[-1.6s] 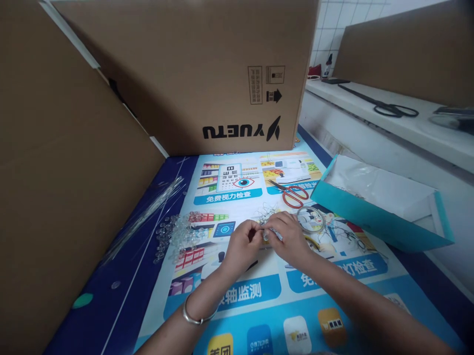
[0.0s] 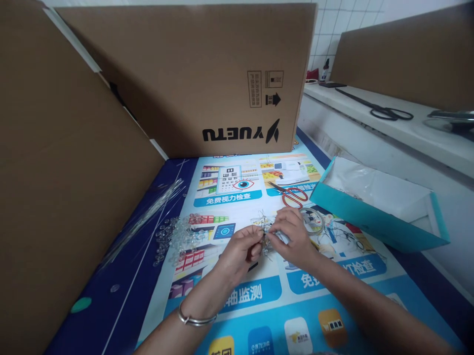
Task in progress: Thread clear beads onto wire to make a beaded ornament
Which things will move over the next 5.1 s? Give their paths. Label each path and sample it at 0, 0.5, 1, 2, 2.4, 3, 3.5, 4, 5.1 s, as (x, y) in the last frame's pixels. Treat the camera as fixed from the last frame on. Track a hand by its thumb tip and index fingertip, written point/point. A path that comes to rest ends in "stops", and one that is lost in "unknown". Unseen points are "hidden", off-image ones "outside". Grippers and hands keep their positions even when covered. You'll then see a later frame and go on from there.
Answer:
clear bead and wire ornament: (265, 231) (265, 228) (265, 227) (265, 231) (264, 230) (262, 229) (258, 225) (254, 220) (266, 221)
left hand: (264, 232)/(261, 239) (264, 231)/(264, 237) (265, 230)/(267, 237) (267, 237)/(269, 234) (264, 238)/(267, 240) (265, 236)/(264, 234) (254, 229)/(261, 224) (251, 223)/(256, 219) (259, 220)/(264, 212)
right hand: (271, 234)/(271, 234) (272, 233)/(269, 236) (271, 233)/(269, 235) (275, 231)/(272, 237) (276, 225)/(275, 228) (273, 232)/(269, 236) (274, 246)/(270, 249) (278, 242)/(274, 247) (317, 257)/(314, 257)

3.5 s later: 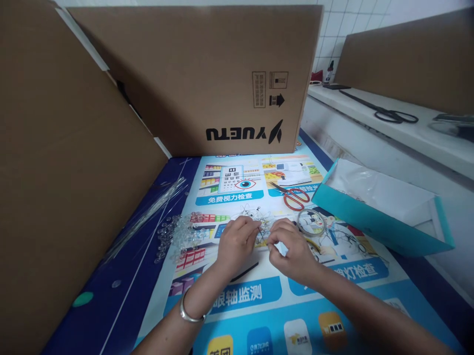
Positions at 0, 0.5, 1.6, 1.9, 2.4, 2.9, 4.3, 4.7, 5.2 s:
clear bead and wire ornament: (260, 225) (256, 220) (268, 221) (263, 219) (258, 214) (258, 214) (262, 216) (265, 220) (264, 225)
left hand: (256, 229)/(263, 224) (253, 223)/(257, 219) (261, 220)/(266, 212) (258, 221)/(264, 210) (274, 247)/(275, 252) (268, 245)/(268, 253) (254, 225)/(257, 226) (256, 228)/(256, 232) (258, 234)/(256, 225)
right hand: (275, 246)/(271, 249) (280, 243)/(276, 247) (318, 259)/(315, 259) (320, 252)/(317, 258) (279, 249)/(274, 252) (277, 249)/(272, 250) (276, 231)/(276, 233) stops

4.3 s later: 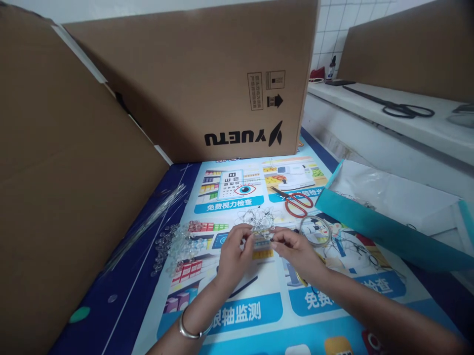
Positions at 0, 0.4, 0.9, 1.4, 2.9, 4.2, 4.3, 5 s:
clear bead and wire ornament: (260, 227) (262, 231) (262, 236) (262, 236) (265, 239) (263, 240) (263, 239) (265, 244)
left hand: (251, 236)/(254, 238) (252, 240)/(253, 244) (257, 246)/(254, 235) (253, 244)/(251, 236) (249, 249)/(261, 237) stops
right hand: (274, 244)/(275, 246) (276, 243)/(277, 245) (275, 244)/(274, 243) (279, 244)/(278, 244) (278, 248)/(279, 248) (276, 237)/(276, 240) (277, 235)/(278, 237) (280, 249)/(276, 249)

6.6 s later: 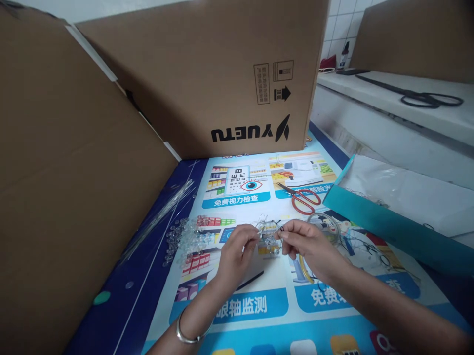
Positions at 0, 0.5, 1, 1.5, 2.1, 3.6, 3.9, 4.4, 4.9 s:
left hand: (254, 239)/(260, 240) (257, 249)/(267, 243) (259, 246)/(264, 243) (255, 242)/(257, 238) (251, 233)/(252, 237) (251, 243)/(259, 241) (251, 244)/(261, 241) (247, 239)/(255, 225) (248, 232)/(253, 223)
right hand: (282, 232)/(284, 236) (284, 232)/(282, 236) (286, 233)/(285, 237) (286, 231)/(286, 236) (274, 220)/(277, 225) (276, 224)/(276, 229) (276, 225)/(277, 230) stops

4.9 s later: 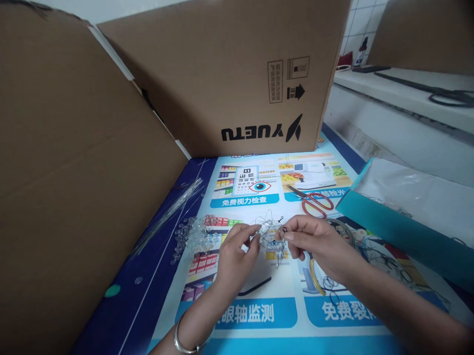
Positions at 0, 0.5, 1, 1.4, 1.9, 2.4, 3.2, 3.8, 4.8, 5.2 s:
clear bead and wire ornament: (273, 242) (269, 243) (268, 240) (269, 241) (270, 241) (269, 240) (274, 251) (272, 252) (273, 258) (272, 252)
left hand: (257, 236)/(263, 227) (254, 233)/(258, 229) (253, 234)/(258, 233) (252, 236)/(256, 236) (254, 237)/(259, 236) (254, 237)/(259, 236) (258, 238)/(260, 242) (258, 238)/(262, 243) (255, 242)/(258, 242) (252, 243)/(256, 243)
right hand: (286, 234)/(287, 238) (283, 238)/(284, 242) (282, 240)/(282, 244) (281, 243)/(280, 246) (281, 244)/(280, 247) (281, 244)/(280, 247) (285, 245)/(281, 247) (283, 243)/(281, 245) (279, 249)/(278, 253) (282, 250)/(280, 253)

